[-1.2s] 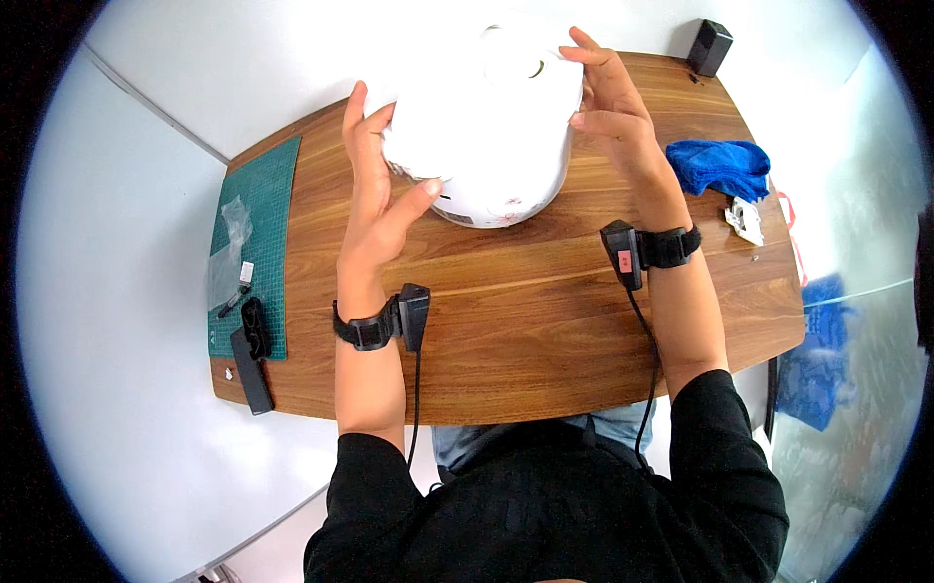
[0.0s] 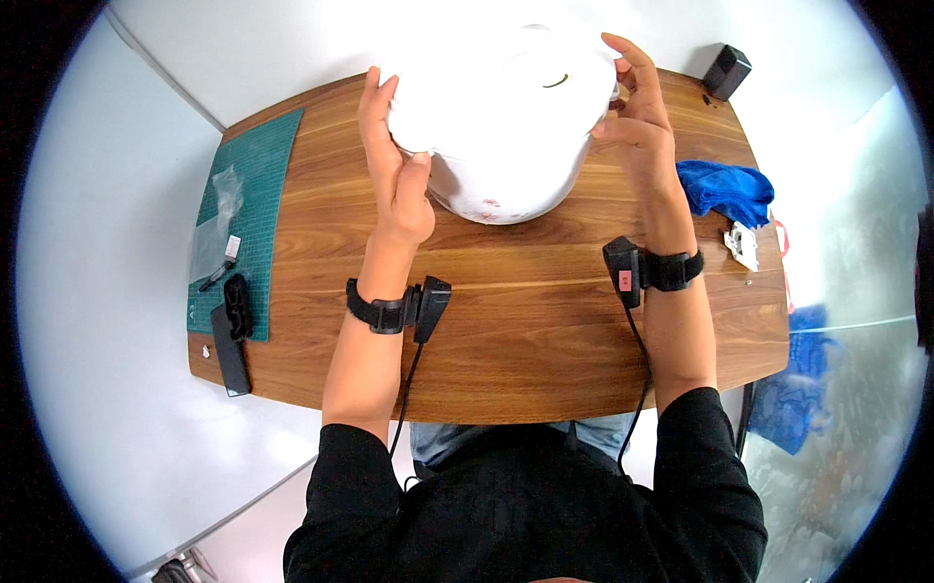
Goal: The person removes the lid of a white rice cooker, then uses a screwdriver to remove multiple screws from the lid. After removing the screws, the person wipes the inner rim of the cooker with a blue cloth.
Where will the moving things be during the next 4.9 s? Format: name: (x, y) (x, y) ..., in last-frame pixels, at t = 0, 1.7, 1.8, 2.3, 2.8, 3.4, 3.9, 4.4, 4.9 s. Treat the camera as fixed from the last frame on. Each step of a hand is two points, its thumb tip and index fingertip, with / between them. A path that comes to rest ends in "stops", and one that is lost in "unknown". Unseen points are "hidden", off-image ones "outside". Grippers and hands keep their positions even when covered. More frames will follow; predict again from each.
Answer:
white round rice cooker lid: (499, 85) (504, 87) (502, 89) (498, 94) (500, 91) (490, 97) (488, 100) (480, 109) (480, 107)
left hand: (420, 149)/(389, 73) (394, 141)/(377, 69) (393, 141)/(375, 69) (405, 138)/(372, 74) (469, 156)/(363, 77) (418, 154)/(355, 70) (393, 147)/(346, 64) (452, 182)/(351, 62) (440, 176)/(350, 62)
right hand: (594, 131)/(603, 37) (593, 141)/(599, 42) (593, 142)/(600, 43) (594, 138)/(602, 40) (583, 139)/(601, 39) (573, 146)/(594, 42) (571, 144)/(588, 48) (552, 155)/(585, 49) (567, 145)/(580, 45)

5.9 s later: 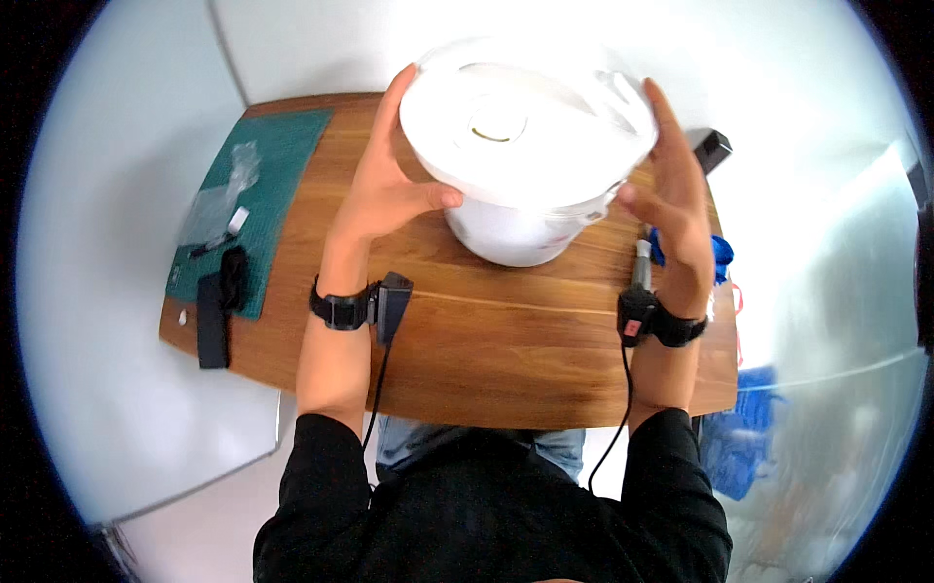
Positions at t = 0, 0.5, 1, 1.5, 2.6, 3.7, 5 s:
white round rice cooker lid: (525, 124) (289, 203) (309, 230) (306, 235) (341, 229) stops
white rice cooker body: (517, 233) (517, 233) (517, 233) (517, 233) (553, 172) (597, 217) (597, 217)
gray-handled screwdriver: (642, 262) (642, 262) (642, 262) (642, 262) hidden (670, 260) (713, 152)
left hand: (471, 210)/(411, 67) (277, 288)/(228, 195) (303, 296)/(269, 224) (295, 300)/(263, 238) (493, 218)/(462, 122) (509, 253)/(532, 187) (580, 190)/(578, 181)
right hand: (610, 191)/(646, 88) (342, 214)/(356, 144) (361, 241)/(364, 195) (352, 248)/(354, 213) (604, 184)/(615, 156) (662, 263)/(680, 249) (745, 124)/(740, 99)

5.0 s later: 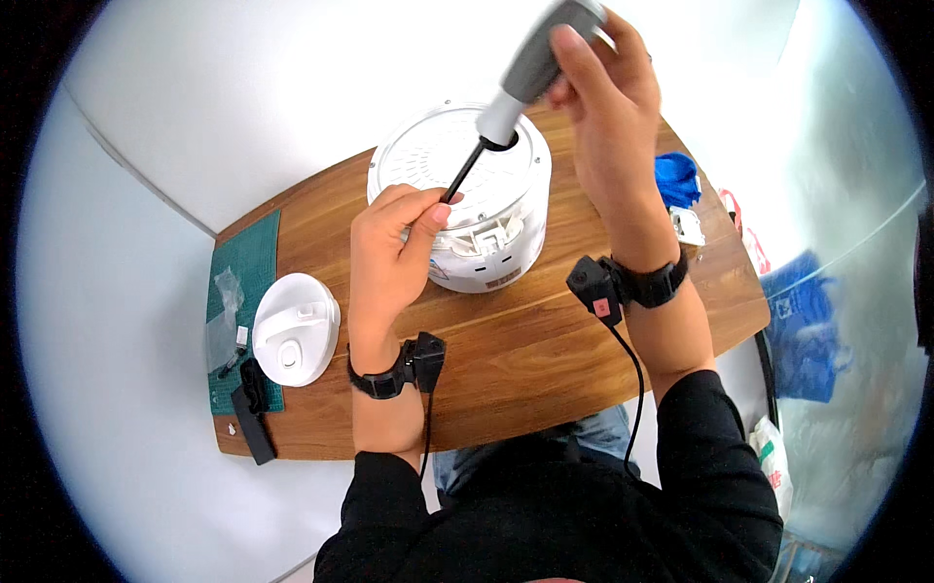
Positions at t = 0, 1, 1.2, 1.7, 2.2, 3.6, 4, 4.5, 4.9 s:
gray-handled screwdriver: (511, 99) (460, 94) (470, 94) (479, 99) (475, 102) (455, 110) (437, 105) (463, 105) (468, 99)
left hand: (451, 204)/(453, 193) (487, 203)/(481, 185) (489, 203)/(482, 185) (489, 202)/(483, 186) (490, 205)/(484, 188) (478, 190)/(488, 180) (491, 187)/(472, 187) (489, 190)/(492, 177) (495, 196)/(494, 186)
right hand: (553, 37)/(556, 11) (421, 98)/(438, 72) (425, 99)/(443, 75) (438, 98)/(452, 76) (440, 99)/(453, 78) (433, 122)/(433, 89) (423, 136)/(453, 79) (437, 110)/(449, 103) (438, 96)/(469, 68)

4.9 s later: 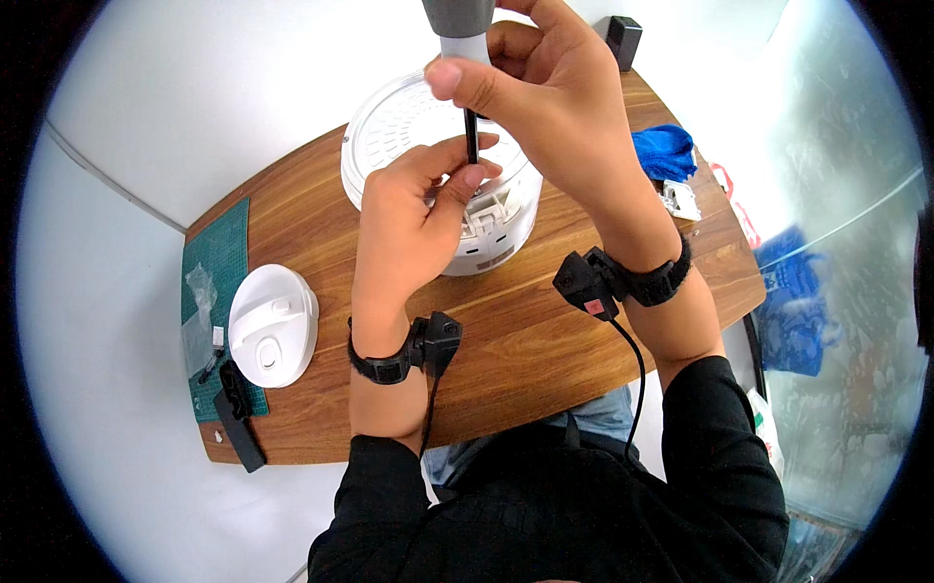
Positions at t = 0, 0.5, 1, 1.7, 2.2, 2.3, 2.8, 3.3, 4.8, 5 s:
white rice cooker body: (470, 201) (470, 201) (470, 201) (470, 201) (470, 201) (470, 201) (470, 201) (470, 201) (446, 149) (444, 160)
gray-handled screwdriver: (464, 52) (487, 47) (479, 53) (492, 42) (657, 94) (696, 102) (715, 118) (699, 118) (445, 32) (421, 28)
small metal screw: hidden hidden hidden (472, 183) (545, 203) hidden hidden hidden (635, 198) (635, 198)
left hand: (487, 169)/(485, 157) (491, 169)/(477, 159) (480, 175)/(472, 163) (464, 184)/(480, 147) (521, 206)/(539, 177) (552, 229)/(565, 208) (635, 234)/(634, 230) (644, 229)/(647, 216) (475, 185)/(440, 154) (431, 160)/(435, 148)
right hand: (427, 48)/(460, 22) (429, 49)/(479, 10) (417, 81)/(456, 40) (461, 29)/(468, 20) (681, 50)/(660, 42) (716, 63)/(698, 53) (705, 103)/(701, 86) (685, 101)/(688, 84) (414, 23)/(407, 1) (385, 26)/(376, 8)

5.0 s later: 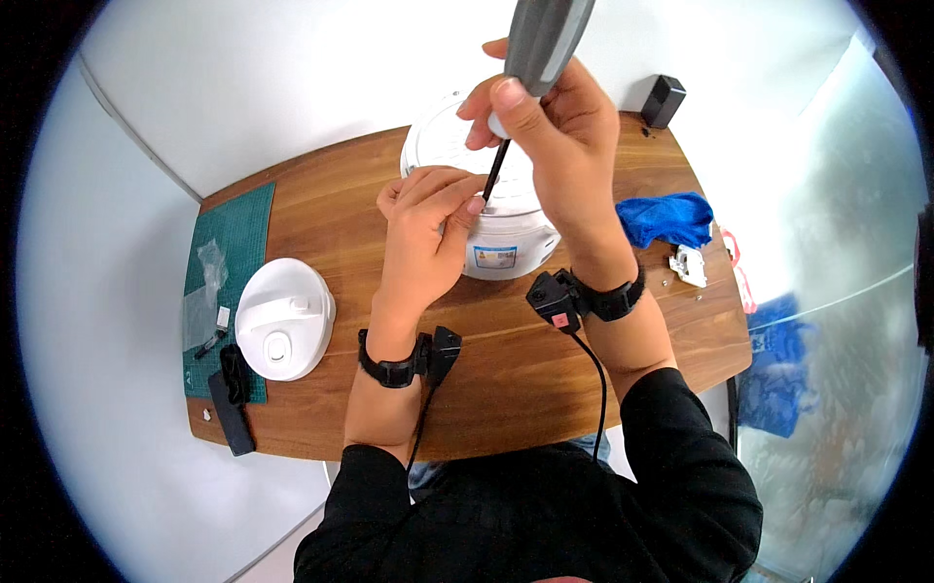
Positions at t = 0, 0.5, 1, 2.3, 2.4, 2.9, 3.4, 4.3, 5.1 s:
gray-handled screwdriver: (522, 90) (519, 92) (511, 96) (510, 95) (517, 94) (507, 93) (492, 109) (506, 94) (533, 89)
left hand: (485, 202)/(491, 191) (486, 198)/(499, 192) (481, 196)/(492, 191) (501, 189)/(500, 179) (500, 189)/(499, 176) (492, 188)/(497, 173) (491, 189)/(501, 175) (496, 183)/(501, 174) (504, 190)/(496, 185)
right hand: (494, 82)/(479, 52) (494, 80)/(477, 56) (472, 94)/(469, 72) (457, 117)/(497, 63) (459, 116)/(502, 57) (445, 110)/(477, 58) (471, 111)/(479, 53) (503, 87)/(502, 36) (473, 91)/(493, 66)

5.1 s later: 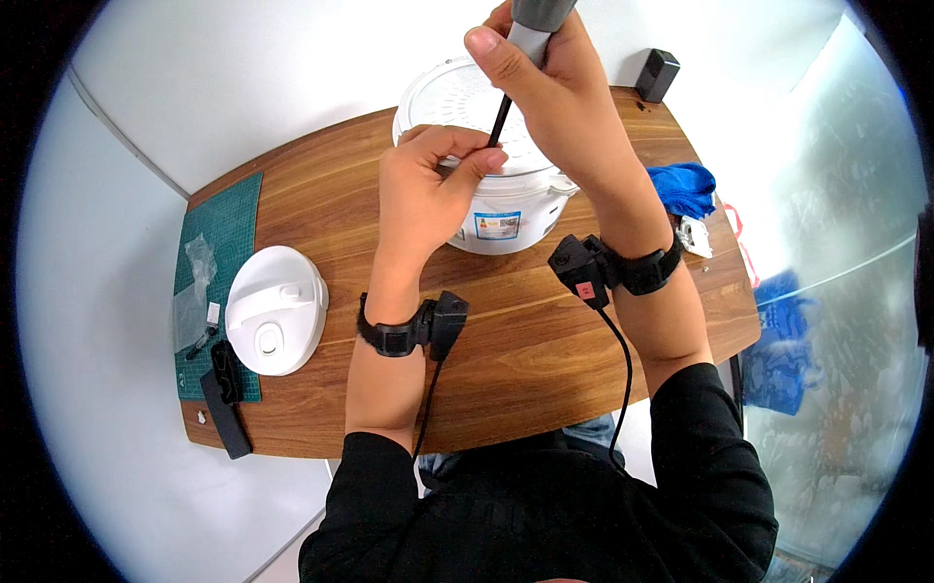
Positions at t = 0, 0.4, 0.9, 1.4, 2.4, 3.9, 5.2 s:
white rice cooker body: (493, 178) (493, 178) (493, 178) (493, 178) (493, 178) (487, 154) (511, 182)
gray-handled screwdriver: (527, 41) (507, 32) (482, 43) (636, 98) (767, 176) (571, 110) (564, 83)
left hand: (500, 154)/(491, 150) (488, 161)/(487, 138) (481, 172)/(485, 141) (520, 182)/(522, 154) (663, 277)/(657, 272) (422, 186)/(427, 125) (501, 189)/(514, 171)
right hand: (465, 42)/(484, 23) (481, 26)/(493, 5) (471, 24)/outside (653, 73)/(648, 44) (794, 146)/(798, 132) (562, 94)/(563, 74) (555, 43)/(564, 19)

